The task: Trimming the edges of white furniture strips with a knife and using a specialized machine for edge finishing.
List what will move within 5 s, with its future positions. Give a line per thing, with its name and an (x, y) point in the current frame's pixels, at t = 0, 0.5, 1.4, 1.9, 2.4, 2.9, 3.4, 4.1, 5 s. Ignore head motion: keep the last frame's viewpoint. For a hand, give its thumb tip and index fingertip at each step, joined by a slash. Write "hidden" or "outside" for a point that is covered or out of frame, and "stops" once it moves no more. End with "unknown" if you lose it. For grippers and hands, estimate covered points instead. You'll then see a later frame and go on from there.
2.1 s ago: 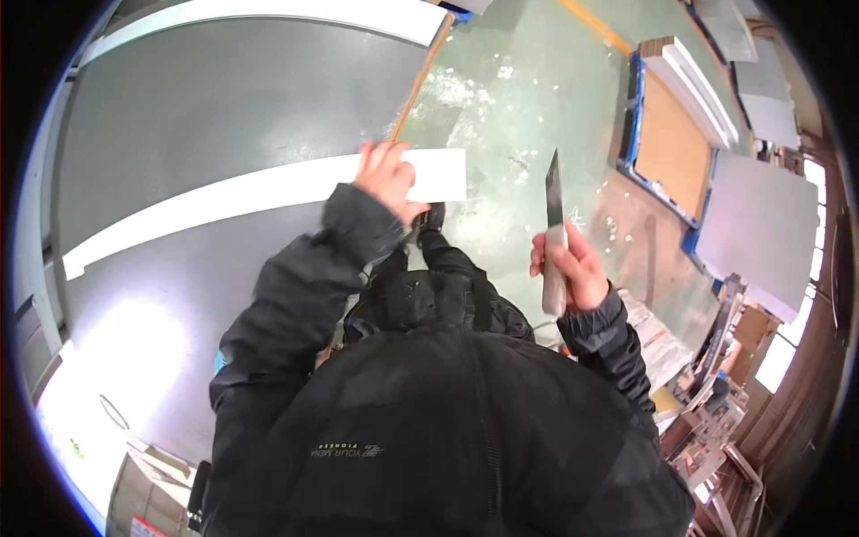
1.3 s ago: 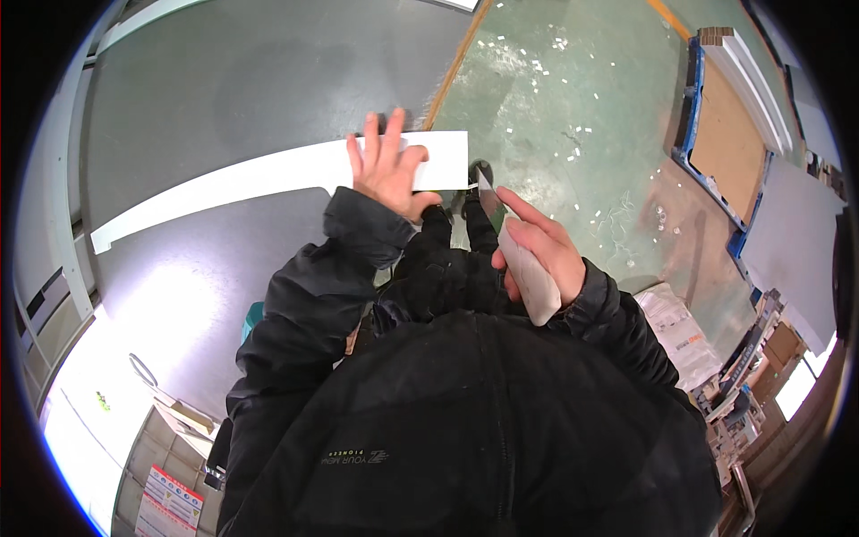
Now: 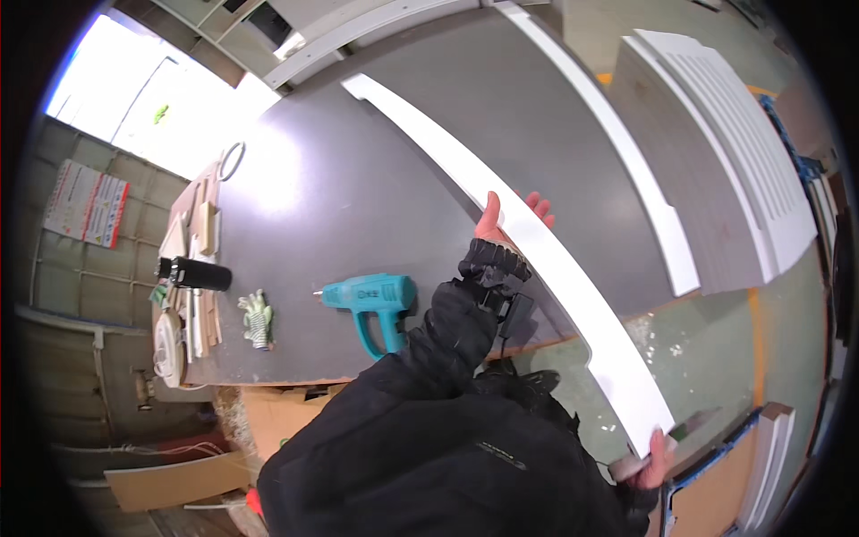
long curved white furniture strip: (517, 226) (762, 172) (524, 259) (496, 257) (494, 263) (496, 260) (486, 259) (479, 261) (463, 239)
knife with a pale handle: (660, 447) (660, 423) (578, 471) (586, 428) (571, 407) (574, 411) (630, 392) (597, 361) (567, 277)
left hand: (480, 192)/(516, 192) (732, 247)/(739, 179) (545, 321)/(560, 285) (549, 359)/(565, 341) (551, 365)/(567, 349) (559, 347)/(579, 341) (552, 367)/(542, 359) (549, 349)/(545, 344) (518, 317)/(501, 324)
right hand: (660, 431)/(657, 411) (658, 404)/(656, 409) (579, 462)/(571, 466) (603, 421)/(593, 404) (588, 390)/(579, 385) (582, 400)/(581, 394) (619, 411)/(636, 379) (596, 379)/(598, 352) (581, 279)/(563, 264)

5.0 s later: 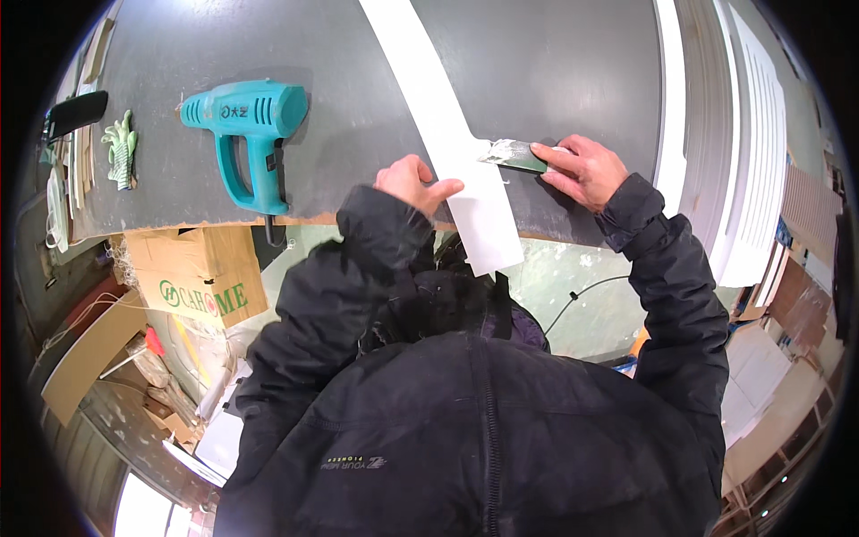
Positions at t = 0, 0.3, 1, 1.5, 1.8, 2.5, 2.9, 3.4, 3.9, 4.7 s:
long curved white furniture strip: (409, 54) (411, 54) (409, 39) (411, 56) (415, 140) (438, 160) (434, 167) (432, 171) (442, 146) (475, 181)
knife with a pale handle: (534, 161) (528, 146) (473, 40) (569, 182) (546, 306) (517, 308) (525, 304) (499, 335) (548, 372) (538, 328)
left hand: (449, 181)/(422, 181) (458, 184)/(435, 182) (461, 194)/(435, 187) (485, 184)/(473, 132) (462, 287)/(448, 241) (481, 287)/(465, 270) (477, 289)/(461, 268) (479, 287)/(462, 266) (483, 261)/(476, 245) (511, 287)/(506, 268)
right hand: (551, 173)/(537, 143) (547, 160)/(526, 135) (480, 50)/(475, 29) (562, 181)/(570, 156) (536, 304)/(534, 271) (497, 300)/(503, 269) (508, 289)/(506, 264) (490, 323)/(505, 288) (543, 369)/(550, 349) (532, 309)/(531, 286)

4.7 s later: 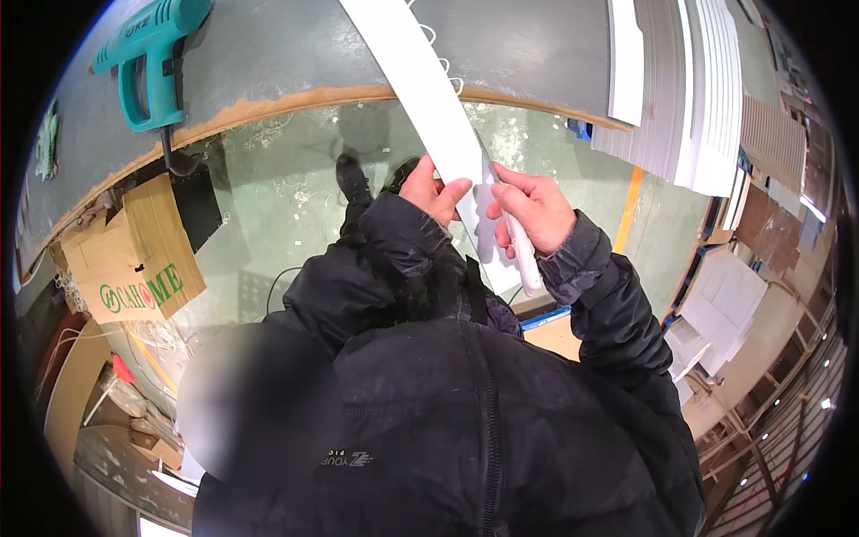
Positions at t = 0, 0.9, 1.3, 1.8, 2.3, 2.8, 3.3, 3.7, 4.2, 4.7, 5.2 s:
long curved white furniture strip: (403, 60) (439, 61) (458, 73) (426, 45) (409, 5) (424, 44) (469, 103) (443, 86) (436, 66) (439, 53) (449, 68)
knife with a pale handle: (510, 217) (550, 245) (518, 174) (469, 59) outside outside (491, 110) (436, 30) (423, 6) outside outside
curly white edge trimming: (442, 60) (442, 60) (436, 24) (402, 31) outside outside outside outside outside outside outside
left hand: (465, 177)/(455, 159) (483, 107)/(516, 84) (443, 28)/(442, 12) (383, 42)/(384, 8) (400, 56)/(404, 26) outside outside outside outside (350, 1)/outside (353, 3)/outside
right hand: (498, 189)/(490, 171) (543, 265)/(553, 235) (517, 196)/(518, 162) (471, 82)/(467, 47) outside outside (488, 131)/(490, 97) (436, 48)/(438, 24) (419, 22)/(424, 2) outside outside

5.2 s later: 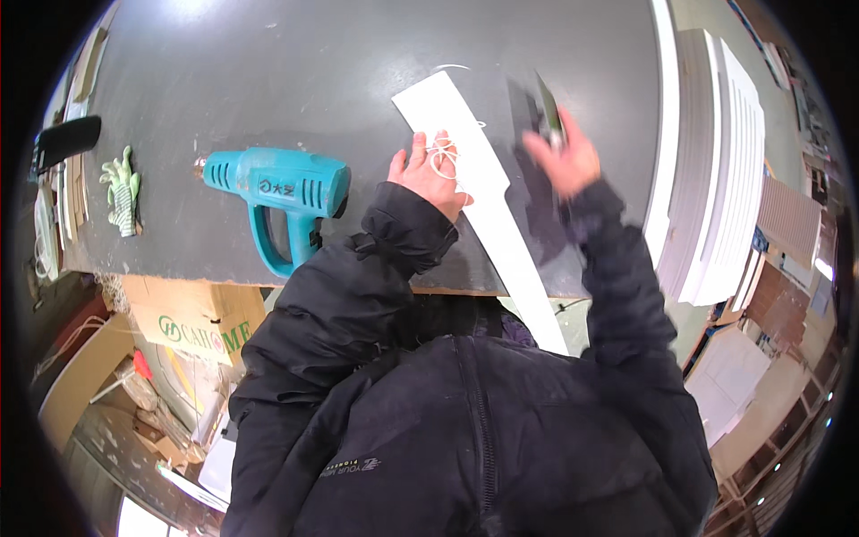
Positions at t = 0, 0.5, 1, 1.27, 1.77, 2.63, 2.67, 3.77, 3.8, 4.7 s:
long curved white furniture strip: (526, 289) (547, 316) (628, 319) (595, 265) (503, 239) (528, 240) (528, 240) (521, 253) (521, 253) (514, 270)
knife with a pale handle: (553, 124) (557, 324) (674, 324) (595, 237) (562, 246) (424, 380) (426, 376) (495, 319) (493, 318) (512, 282)
curly white edge trimming: (440, 156) (445, 126) (475, 261) (355, 340) (352, 358) (365, 356) (355, 354) hidden hidden hidden
left hand: (462, 197)/(451, 148) (470, 164)/(458, 117) (471, 299)/(451, 262) (385, 357)/(362, 349) (368, 365)/(362, 361) (349, 354)/(353, 348) (334, 357)/(336, 349) (428, 349)/(426, 318) stops
right hand: (527, 140)/(558, 110) (536, 347)/(571, 315) (664, 339)/(689, 314) (609, 252)/(603, 228) (548, 245)/(567, 219) (431, 392)/(422, 381) (432, 389)/(424, 377) (490, 333)/(491, 301) (489, 333)/(489, 302) (510, 300)/(495, 276)

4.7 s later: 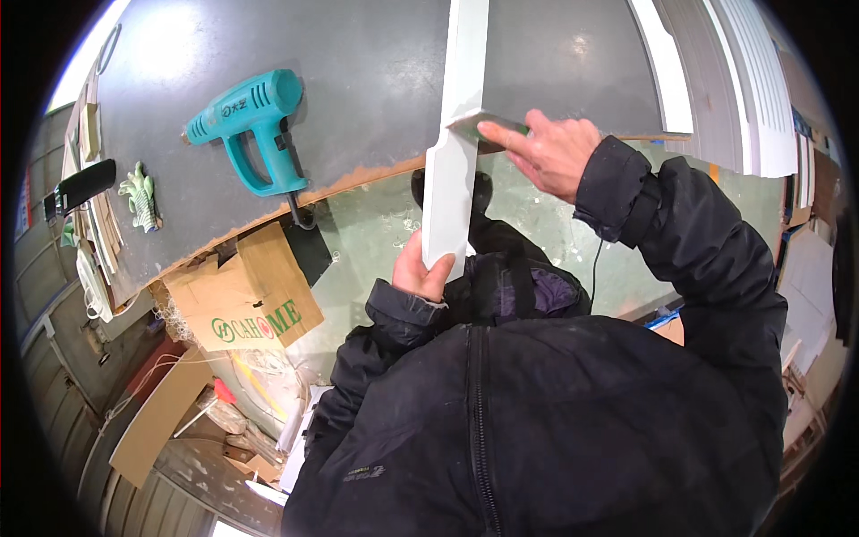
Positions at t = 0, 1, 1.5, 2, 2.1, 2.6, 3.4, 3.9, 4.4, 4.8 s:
long curved white furniture strip: (466, 74) (458, 18) (456, 17) (457, 12) (459, 11) outside outside (450, 52) (455, 67) (455, 71)
knife with a pale handle: (507, 129) (473, 78) (481, 106) outside outside (469, 80) (583, 184) (537, 290) (533, 282) (532, 227)
left hand: (450, 258)/(440, 225) (442, 242)/(439, 225) (451, 251)/(435, 247) (447, 255)/(430, 247) (447, 253)/(432, 241) (443, 248)/(444, 231) (437, 227)/(384, 193) (482, 195)/(483, 174) (487, 201)/(484, 179) (490, 206)/(487, 184)
right hand: (518, 155)/(483, 126) (471, 94)/(464, 63) (494, 136)/(466, 104) (498, 12)/outside outside (470, 99)/(464, 66) (565, 199)/(589, 162) (529, 308)/(543, 282) (522, 294)/(538, 271) (525, 247)/(536, 219)

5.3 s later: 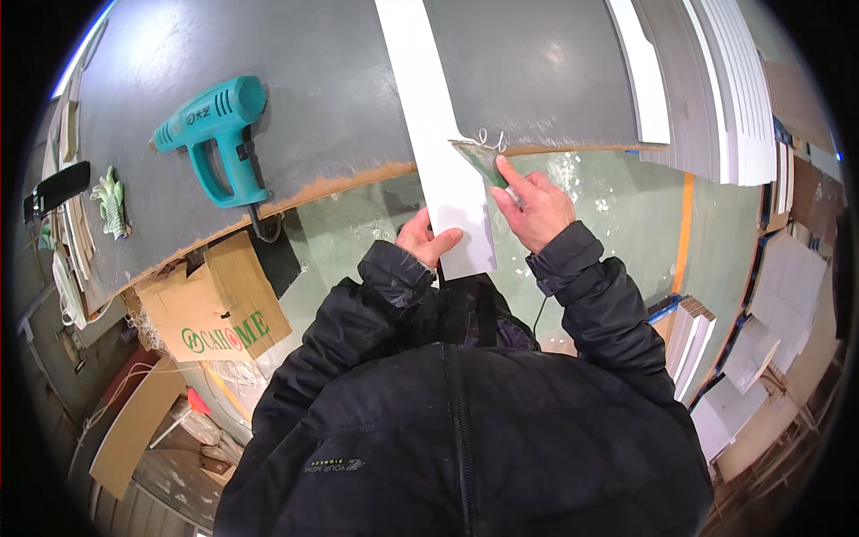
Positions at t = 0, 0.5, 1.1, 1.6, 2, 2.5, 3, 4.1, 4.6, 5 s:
long curved white furniture strip: (413, 60) (410, 55) (416, 50) (430, 48) (422, 87) (417, 92) (508, 142) (475, 123) (465, 86) (457, 73)
knife with a pale handle: (497, 175) (508, 155) (474, 82) (507, 34) (519, 258) (498, 321) (557, 375) (526, 168) (456, 19) outside
left hand: (459, 231)/(456, 206) (453, 213)/(445, 192) (460, 225)/(453, 202) (464, 210)/(464, 194) (461, 248)/(459, 223) (464, 230)/(460, 212) (529, 291)/(527, 277) (457, 128)/(445, 76) (454, 150)/(460, 93) (452, 132)/(464, 95)
right hand: (498, 196)/(499, 163) (523, 171)/(503, 143) (486, 98)/(474, 70) (501, 53)/(510, 25) (506, 247)/(510, 218) (492, 309)/(507, 271) (546, 383)/(574, 362) (526, 184)/(531, 152) (455, 28)/(457, 14) outside

